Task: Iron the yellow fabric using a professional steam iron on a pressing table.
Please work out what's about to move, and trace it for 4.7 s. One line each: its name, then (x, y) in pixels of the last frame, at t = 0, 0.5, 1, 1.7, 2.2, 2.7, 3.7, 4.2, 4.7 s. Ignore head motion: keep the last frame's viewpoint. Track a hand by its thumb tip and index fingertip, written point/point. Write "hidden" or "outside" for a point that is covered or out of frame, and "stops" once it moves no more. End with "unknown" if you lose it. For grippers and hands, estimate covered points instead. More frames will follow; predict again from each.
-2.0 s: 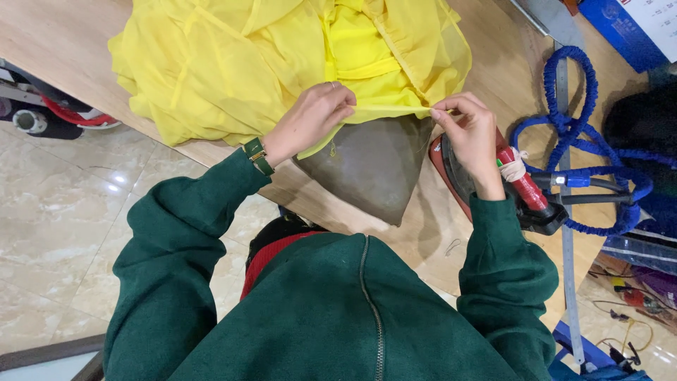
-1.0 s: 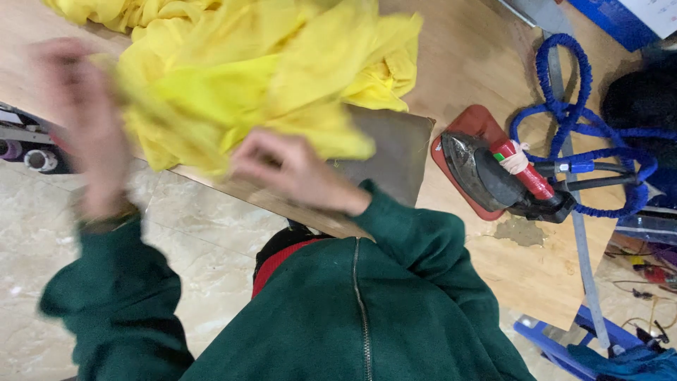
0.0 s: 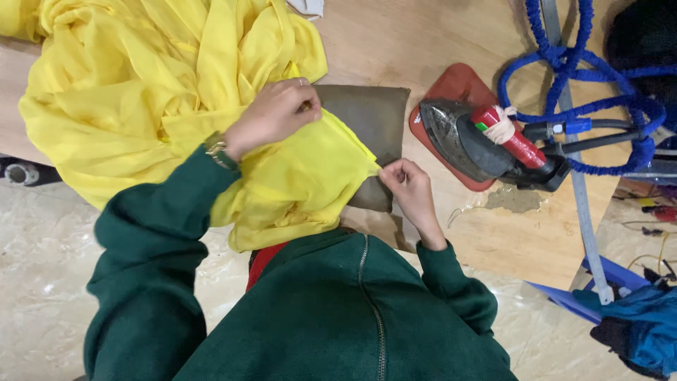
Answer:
yellow sheer fabric garment: (196, 116) (191, 119) (183, 121) (180, 124) (182, 129) (180, 130) (178, 134) stops
left hand: (315, 115)/(310, 115) (315, 137)/(313, 137) (309, 120)/(306, 116) (358, 144)/(317, 116) (361, 149)/(313, 114) (363, 146)/(304, 110) (356, 143)/(321, 105) (357, 171)/(355, 153) (359, 195)/(362, 152)
right hand: (377, 173)/(382, 175) (379, 185)/(383, 189) (374, 169)/(383, 172) (375, 167)/(372, 158) (377, 169)/(375, 154) (466, 124)/(490, 101) (383, 167)/(371, 155) (384, 172)/(367, 156) (406, 151)/(408, 127)

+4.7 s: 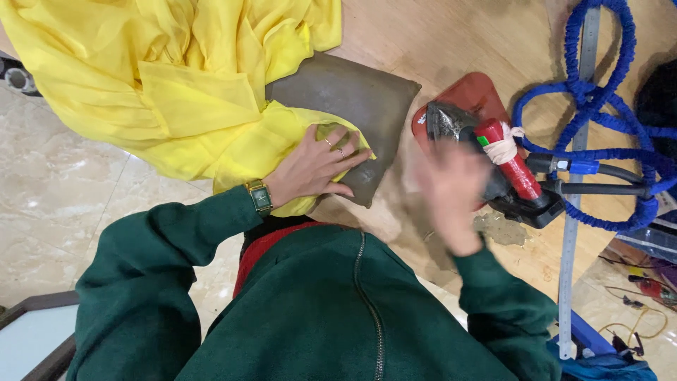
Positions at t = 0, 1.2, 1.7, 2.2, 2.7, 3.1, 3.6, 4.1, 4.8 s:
yellow sheer fabric garment: (182, 85) (180, 89) (180, 93) (182, 97) (191, 102) stops
steam iron with red handle: (493, 165) (439, 186) (432, 182) (423, 169) (409, 152) stops
left hand: (354, 193)/(368, 150) (354, 195)/(363, 153) (339, 153)/(343, 131) (325, 147)/(334, 128) (315, 109)/(331, 114) (311, 101)/(308, 109) (302, 109)/(308, 110) (320, 114)/(303, 117) (306, 108)/(302, 119)
right hand: (413, 161)/(421, 137) (430, 199)/(445, 182) (426, 193)/(441, 175) (419, 183)/(434, 160) (410, 160)/(431, 141) stops

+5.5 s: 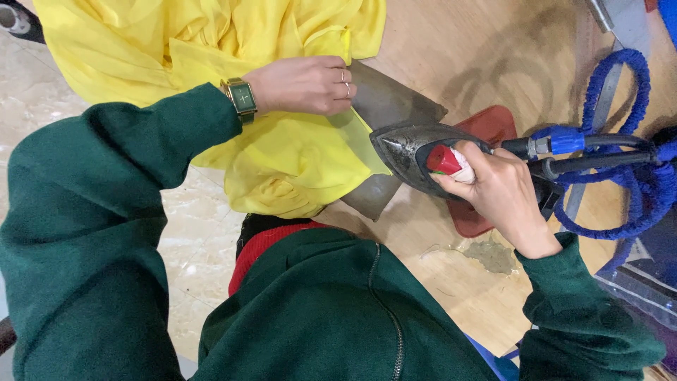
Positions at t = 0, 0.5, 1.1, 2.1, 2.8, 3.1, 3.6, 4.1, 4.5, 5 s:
yellow sheer fabric garment: (224, 72) (229, 71) (234, 74) (237, 74) (236, 72) (237, 72) (242, 77) stops
steam iron with red handle: (451, 164) (451, 164) (448, 160) (442, 154) (445, 153) (446, 155) (441, 147) (434, 138) (430, 135) (430, 134)
left hand: (343, 88)/(330, 100) (349, 87)/(344, 91) (335, 84)/(352, 93) (351, 78)/(343, 87) (356, 86)/(338, 93) (353, 76)/(342, 88) (338, 78)/(340, 83) (340, 86)/(348, 84) (335, 79)/(340, 85) (329, 76)/(324, 86)
right hand: (439, 172)/(462, 156) (440, 173)/(460, 155) (435, 167)/(459, 149) (432, 166)/(454, 143) (437, 166)/(459, 143) (437, 167)/(460, 146) (432, 157)/(456, 134) (426, 144)/(453, 123) (420, 137)/(450, 115) (419, 138)/(446, 115)

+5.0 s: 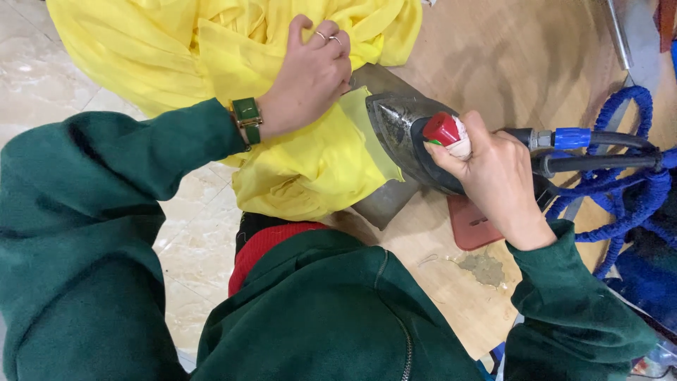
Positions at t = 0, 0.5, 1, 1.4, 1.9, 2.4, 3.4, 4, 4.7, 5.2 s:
steam iron with red handle: (443, 145) (443, 147) (440, 143) (439, 143) (444, 141) (441, 138) (435, 136) (444, 156) (502, 215) (527, 225)
left hand: (344, 71)/(338, 81) (361, 88)/(352, 74) (364, 81)/(358, 73) (368, 93)/(358, 76) (362, 90)/(359, 74) (361, 90)/(357, 60) (324, 119)/(336, 118) (332, 111)/(340, 111) (348, 115)/(350, 101) (386, 118)/(391, 109)
right hand: (432, 148)/(463, 128) (433, 151)/(463, 130) (429, 146)/(463, 126) (429, 148)/(462, 127) (436, 145)/(467, 126) (429, 138)/(463, 120) (420, 129)/(452, 107) (430, 155)/(465, 135) (509, 197)/(530, 206) (490, 185)/(502, 171)

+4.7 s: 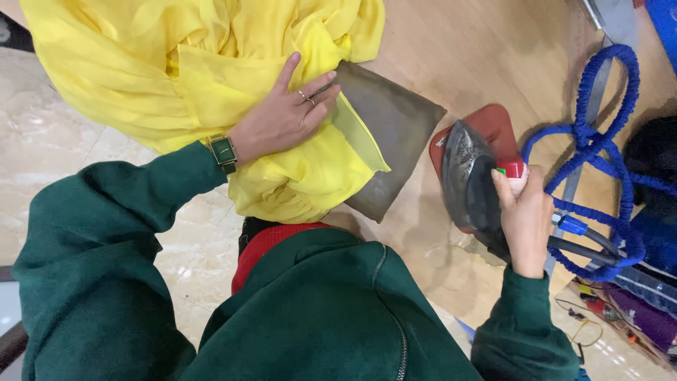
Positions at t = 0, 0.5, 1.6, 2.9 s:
yellow sheer fabric garment: (222, 79) (225, 74) (240, 57) (235, 56)
steam iron with red handle: (491, 190) (510, 195) stops
left hand: (324, 114)/(324, 101) (360, 112)/(364, 102) (378, 130)/(369, 122) (369, 142)/(376, 121)
right hand: (496, 172)/(520, 179) (470, 161)/(482, 146) (435, 168)/(423, 157) (383, 161)/(383, 158)

